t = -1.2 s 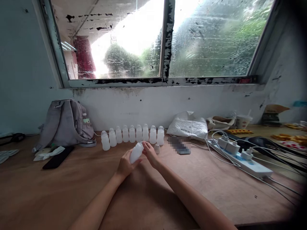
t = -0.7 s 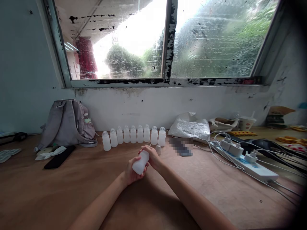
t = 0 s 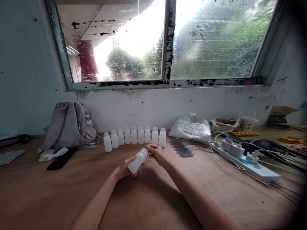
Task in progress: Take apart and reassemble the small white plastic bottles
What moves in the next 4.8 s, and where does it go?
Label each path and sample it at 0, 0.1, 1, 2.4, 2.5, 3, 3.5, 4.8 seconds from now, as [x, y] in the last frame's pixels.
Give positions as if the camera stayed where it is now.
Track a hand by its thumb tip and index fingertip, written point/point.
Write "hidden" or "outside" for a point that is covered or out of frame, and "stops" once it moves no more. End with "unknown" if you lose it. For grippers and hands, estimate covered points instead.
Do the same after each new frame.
white plastic bottle body: [137, 162] [137, 162] [100, 148] stops
white screw collar ring: [144, 153] [144, 151] [146, 160] [135, 159] [129, 155] [122, 152] [120, 152] [119, 151]
clear silicone bottle nipple: [147, 150] [147, 150] [147, 155] [138, 158] [140, 157] [140, 152] stops
white plastic bottle with clear cap: [108, 142] [108, 142] [108, 142] [108, 142] [108, 142] [108, 142] [108, 142] [142, 153]
left hand: [136, 155]/[143, 164] [136, 156]/[141, 162] [104, 148]/[98, 146] [136, 162]/[138, 155] [130, 158]/[130, 151] [121, 155]/[121, 153] [121, 156]/[119, 152] [131, 155]/[130, 152]
right hand: [148, 146]/[146, 148] [148, 146]/[147, 146] [146, 154]/[144, 153] [139, 161]/[138, 157] [141, 160]/[140, 155] [141, 151]/[141, 146] [153, 147]/[156, 144] [149, 143]/[145, 147]

